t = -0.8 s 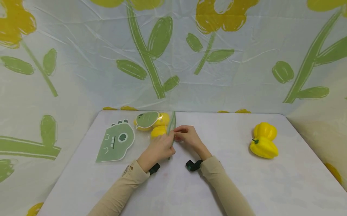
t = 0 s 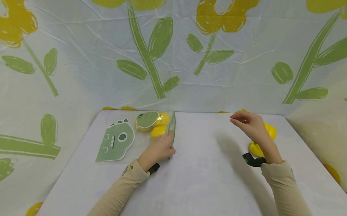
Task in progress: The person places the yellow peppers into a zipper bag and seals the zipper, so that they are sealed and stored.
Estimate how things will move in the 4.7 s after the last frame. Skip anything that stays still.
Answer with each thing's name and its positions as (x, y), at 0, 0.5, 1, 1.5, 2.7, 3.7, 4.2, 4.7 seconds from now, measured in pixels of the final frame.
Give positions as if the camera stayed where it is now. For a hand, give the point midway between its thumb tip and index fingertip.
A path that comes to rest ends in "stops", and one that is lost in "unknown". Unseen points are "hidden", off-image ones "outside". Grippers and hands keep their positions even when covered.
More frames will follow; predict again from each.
yellow bell pepper: (256, 149) (262, 148) (260, 147) (257, 150) (200, 118) (173, 133) (171, 133) (168, 133)
right hand: (232, 120) (259, 141) (260, 148) (255, 152) (201, 115) (177, 132) (175, 134) (175, 135)

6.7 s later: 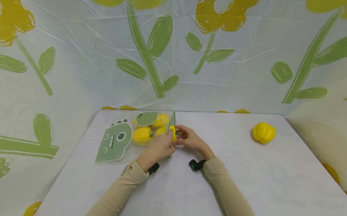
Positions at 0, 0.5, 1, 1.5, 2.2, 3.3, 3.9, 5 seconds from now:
yellow bell pepper: (165, 134) (160, 134) (156, 134) stops
yellow bell pepper: (264, 133) (264, 133) (264, 133) (264, 133) (264, 133) (261, 131) (249, 129) (179, 128)
right hand: (174, 136) (170, 137) (175, 136) (173, 136) (202, 118) (268, 127) (256, 124) (182, 125)

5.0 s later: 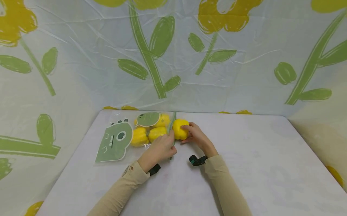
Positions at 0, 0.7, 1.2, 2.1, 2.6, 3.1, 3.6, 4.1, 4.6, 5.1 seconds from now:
yellow bell pepper: (181, 129) (176, 131) (171, 130) (166, 131) (163, 131) stops
right hand: (183, 126) (178, 128) (175, 129) (175, 131) (173, 132) (173, 133) (172, 135) (174, 133) (175, 137) (175, 134)

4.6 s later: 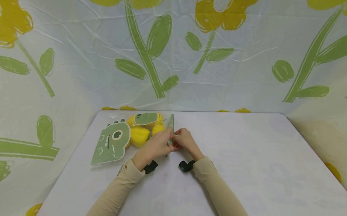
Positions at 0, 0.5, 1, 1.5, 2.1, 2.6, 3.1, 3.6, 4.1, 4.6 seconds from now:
left hand: (171, 143) (172, 146) (174, 147) (174, 148) (179, 146) (174, 149) (171, 154) (175, 157) (176, 160) (176, 161)
right hand: (174, 136) (174, 134) (176, 133) (175, 138) (178, 137) (185, 140) (176, 161) (179, 157) (179, 160) (178, 155)

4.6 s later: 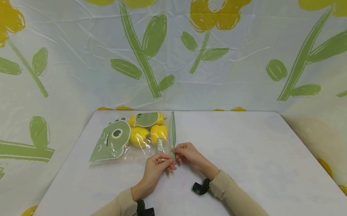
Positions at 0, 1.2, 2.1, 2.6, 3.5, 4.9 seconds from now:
clear zipper bag with green dinosaur print: (134, 136) (135, 136) (136, 136) (137, 136) (137, 137) (180, 136)
left hand: (173, 160) (174, 161) (174, 161) (173, 163) (111, 129) (150, 126)
right hand: (175, 154) (171, 114) (176, 139) (176, 141) (175, 134) (214, 133)

